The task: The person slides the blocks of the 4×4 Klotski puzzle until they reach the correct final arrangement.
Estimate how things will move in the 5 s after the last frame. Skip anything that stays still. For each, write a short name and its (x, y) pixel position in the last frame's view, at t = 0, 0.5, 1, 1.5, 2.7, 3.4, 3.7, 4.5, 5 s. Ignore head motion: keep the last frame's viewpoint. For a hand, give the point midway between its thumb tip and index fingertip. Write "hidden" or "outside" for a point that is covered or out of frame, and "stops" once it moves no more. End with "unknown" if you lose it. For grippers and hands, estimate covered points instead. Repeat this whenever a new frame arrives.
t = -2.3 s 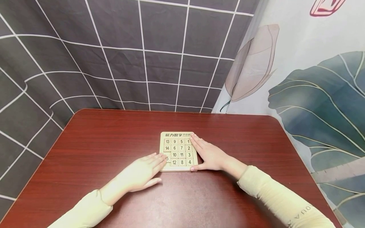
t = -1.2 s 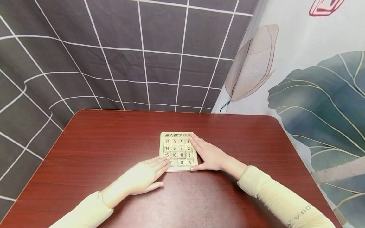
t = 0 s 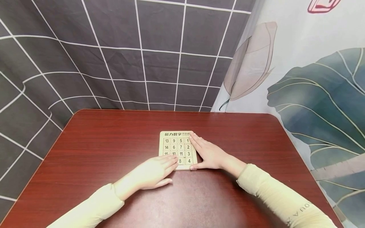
number tile 4: (189, 161) (189, 161) (188, 161) (182, 162) hidden (181, 161) stops
number tile 3: (189, 154) (189, 154) (189, 154) (189, 154) (189, 160) stops
left hand: (177, 173) (173, 173) (187, 172) (181, 172) (187, 169) (188, 156) (188, 159) (186, 151) (187, 152)

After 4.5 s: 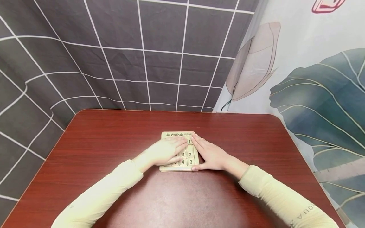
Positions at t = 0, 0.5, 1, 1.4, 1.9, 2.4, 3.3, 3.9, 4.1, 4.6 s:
number tile 9: hidden hidden hidden hidden hidden (175, 142) (183, 141) stops
left hand: (187, 152) (189, 153) (185, 152) (181, 150) (188, 151) (175, 149) (178, 148) (167, 151) (170, 150) (173, 153)

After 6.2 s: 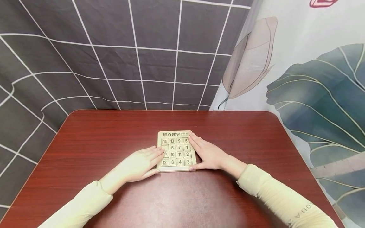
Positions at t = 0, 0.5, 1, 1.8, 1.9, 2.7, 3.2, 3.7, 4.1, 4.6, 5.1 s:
number tile 12: (165, 162) (165, 162) (164, 163) (165, 155) stops
number tile 8: (172, 162) (172, 162) (172, 162) (172, 162) (172, 162) (165, 162) hidden hidden hidden hidden hidden
number tile 4: (180, 161) (180, 161) (180, 161) (180, 161) (180, 161) (180, 161) (180, 162) (177, 162) (172, 162) hidden hidden
number tile 3: (188, 161) (188, 161) (188, 161) (188, 161) (188, 161) (188, 161) (188, 161) (188, 161) (188, 161) (187, 162) (180, 162)
left hand: (164, 163) (164, 157) (162, 172) (166, 167) (167, 169) (162, 174) (176, 173) (175, 173) (170, 174) (186, 173) (178, 173)

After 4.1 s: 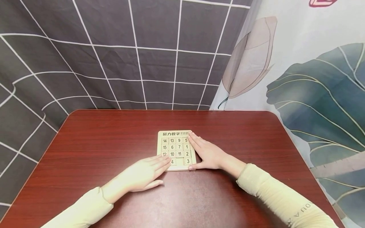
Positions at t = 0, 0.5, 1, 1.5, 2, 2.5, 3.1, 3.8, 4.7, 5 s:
number tile 3: (188, 161) (187, 162) (180, 161) stops
number tile 2: (187, 154) (187, 154) (187, 154) (187, 154) (187, 156) (188, 161) stops
left hand: (170, 173) (186, 172) (178, 173) (182, 166) (186, 167) (186, 166) (186, 158) (186, 157) (186, 157) (181, 152)

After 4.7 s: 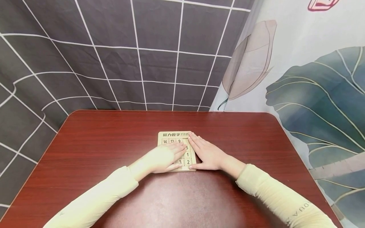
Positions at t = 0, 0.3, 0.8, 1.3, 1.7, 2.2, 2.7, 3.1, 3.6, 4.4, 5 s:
left hand: (186, 158) (181, 153) (180, 150) (184, 150) (173, 150) (176, 151) (173, 150) (163, 152) (168, 152) (164, 159) (164, 154)

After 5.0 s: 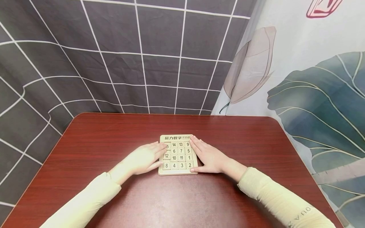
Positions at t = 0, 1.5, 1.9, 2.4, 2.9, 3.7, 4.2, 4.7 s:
number tile 8: (167, 166) (167, 166) (166, 166) (166, 161) (167, 158) stops
number tile 4: (174, 165) (174, 165) (174, 165) (174, 165) (174, 165) (168, 165) (167, 166) hidden
left hand: (166, 157) (166, 162) (165, 175) (165, 172) (168, 171) (170, 176) (169, 176) (181, 177)

